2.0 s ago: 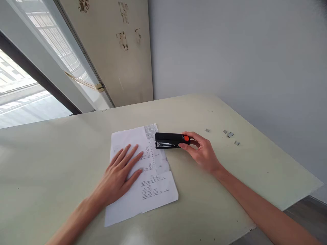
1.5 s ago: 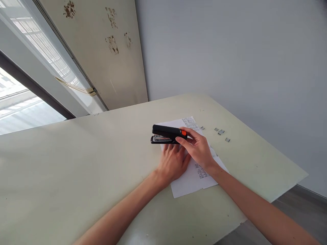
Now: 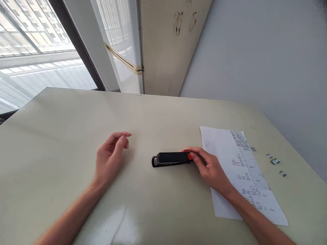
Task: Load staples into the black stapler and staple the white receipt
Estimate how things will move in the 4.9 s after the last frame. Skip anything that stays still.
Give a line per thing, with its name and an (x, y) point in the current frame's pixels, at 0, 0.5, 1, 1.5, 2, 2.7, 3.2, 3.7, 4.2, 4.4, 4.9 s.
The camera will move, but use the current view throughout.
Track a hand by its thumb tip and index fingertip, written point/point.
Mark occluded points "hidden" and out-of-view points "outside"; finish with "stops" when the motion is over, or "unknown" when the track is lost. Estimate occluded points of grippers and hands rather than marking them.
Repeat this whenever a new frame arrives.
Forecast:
black stapler with orange button: (173, 159) (174, 160) (171, 180) (176, 161) (175, 157) (137, 119) (139, 114) stops
short silver staple strip: hidden (145, 158) (140, 156) hidden hidden (140, 151) hidden hidden hidden (280, 173) (280, 173)
left hand: (125, 137)/(130, 140) (131, 140)/(140, 143) (135, 145)/(145, 144) (133, 146)/(135, 140) (150, 159)/(152, 149) (119, 144)/(138, 139) (133, 147)/(151, 145) (145, 145)/(162, 150) (146, 147)/(161, 152) (149, 148)/(161, 154) (154, 154)/(162, 156)
right hand: (191, 155)/(182, 152) (183, 168)/(181, 157) (182, 173)/(173, 183) (189, 168)/(186, 156) (185, 165)/(185, 153) (143, 124)/(144, 113) (143, 166)/(135, 169) (241, 164)/(242, 159) (279, 187)/(272, 178) (263, 208)/(259, 187) (270, 206)/(271, 187)

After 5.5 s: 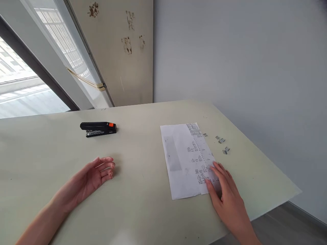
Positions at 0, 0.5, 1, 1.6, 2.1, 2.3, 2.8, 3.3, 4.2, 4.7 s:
white printed receipt: (188, 159) (188, 159) (188, 159) (187, 160) (103, 193) (98, 194) (82, 204) (73, 220) stops
bunch of loose staple strips: (221, 142) (221, 142) (221, 142) (221, 142) (221, 142) (221, 142) (219, 142) (186, 141) (124, 140) (124, 140)
left hand: (103, 162)/(110, 160) (100, 162)/(108, 162) (98, 161)/(106, 162) (96, 162)/(104, 164) (103, 177)/(104, 160) (97, 177)/(98, 160) (78, 173)/(79, 161) (61, 179)/(64, 168) (70, 193)/(75, 174) (69, 193)/(73, 175)
right hand: (208, 184)/(210, 167) (208, 184)/(208, 167) (208, 184)/(208, 169) (206, 187)/(206, 169) (165, 217)/(164, 190) (202, 180)/(207, 163) (207, 144)/(221, 135) (162, 136)/(161, 131) (130, 133)/(127, 127) (136, 160)/(130, 152)

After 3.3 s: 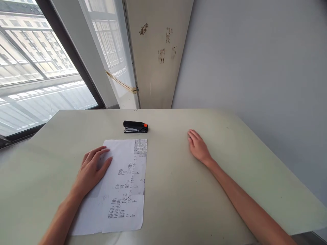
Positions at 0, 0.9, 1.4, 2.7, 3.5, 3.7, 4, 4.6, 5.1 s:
black stapler with orange button: (136, 127) (136, 127) (136, 127) (136, 127) (154, 136) (177, 162) (182, 163) (180, 164) (184, 164)
bunch of loose staple strips: (210, 145) (155, 135) stops
left hand: (111, 159)/(110, 152) (117, 172)/(119, 158) (117, 172)/(118, 158) (131, 130)/(130, 119) (151, 139)/(147, 133) (177, 165)/(174, 159) (184, 166)/(179, 161) (171, 170)/(167, 167) (164, 168)/(163, 167)
right hand: (189, 137)/(185, 133) (162, 131)/(157, 125) (167, 155)/(162, 147) (189, 158)/(185, 160) (192, 153)/(188, 156) (199, 147)/(193, 150) (198, 148)/(192, 149) (193, 153)/(187, 153) (187, 166)/(186, 161)

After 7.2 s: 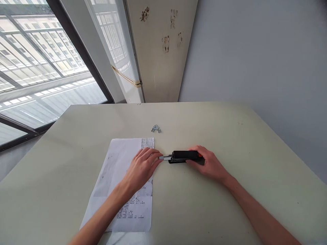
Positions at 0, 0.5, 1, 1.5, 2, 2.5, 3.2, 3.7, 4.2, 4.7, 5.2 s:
black stapler with orange button: (186, 157) (186, 157) (186, 163) (184, 166) (184, 166) (184, 167) (186, 166) (181, 170) (178, 170) stops
white printed receipt: (125, 182) (125, 182) (125, 182) (125, 182) (128, 182) (138, 195) (150, 201) (151, 209) stops
short silver staple strip: (161, 158) (162, 159) (166, 170) hidden hidden hidden hidden hidden hidden hidden hidden
left hand: (161, 159)/(163, 156) (162, 161)/(164, 157) (166, 171)/(165, 173) (174, 167)/(167, 166) (141, 139)/(138, 137) (149, 143)/(146, 146) (156, 156)/(157, 151) (168, 203)/(171, 182) stops
right hand: (188, 160)/(188, 155) (188, 160)/(188, 155) (187, 166)/(186, 160) (185, 169)/(185, 165) (185, 169)/(184, 164) (186, 170)/(185, 165) (186, 170)/(184, 161) (172, 160)/(167, 152) (167, 159)/(166, 154) stops

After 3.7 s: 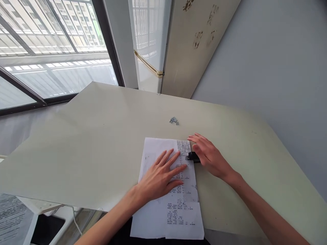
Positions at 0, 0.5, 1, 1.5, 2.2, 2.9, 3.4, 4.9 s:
black stapler with orange button: (199, 157) (194, 157) (192, 158) (192, 158) (191, 158) (190, 158) (197, 155) (214, 145)
white printed receipt: (168, 186) (168, 186) (169, 187) (169, 187) (169, 187) (169, 187) (169, 187) (148, 155)
right hand: (193, 147)/(186, 140) (188, 146)/(183, 142) (187, 146)/(182, 143) (189, 146)/(182, 143) (188, 146)/(183, 143) (187, 147)/(182, 144) (184, 148)/(178, 138) (213, 150)/(212, 145)

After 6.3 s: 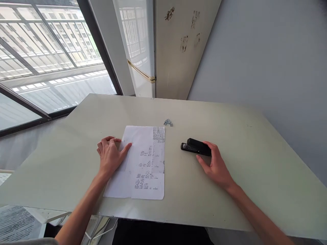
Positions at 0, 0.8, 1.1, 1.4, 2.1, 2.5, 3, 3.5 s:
black stapler with orange button: (197, 147) (195, 159) (195, 159) (195, 159) (195, 159) (189, 155) (182, 149) (180, 149)
white printed receipt: (140, 161) (133, 170) (154, 198) (205, 194) (232, 165) stops
left hand: (131, 144)/(121, 143) (116, 146)/(113, 143) (137, 160)/(133, 150) (171, 172)/(171, 164) (156, 158)/(156, 158) (161, 146)/(162, 148) (158, 136)/(159, 138) (149, 130)/(150, 131)
right hand: (199, 156)/(202, 143) (197, 169)/(197, 154) (210, 178)/(197, 165) (234, 174)/(223, 165) (232, 155)/(230, 144) (197, 154)/(190, 146) (197, 142)/(189, 137) (195, 144)/(189, 136)

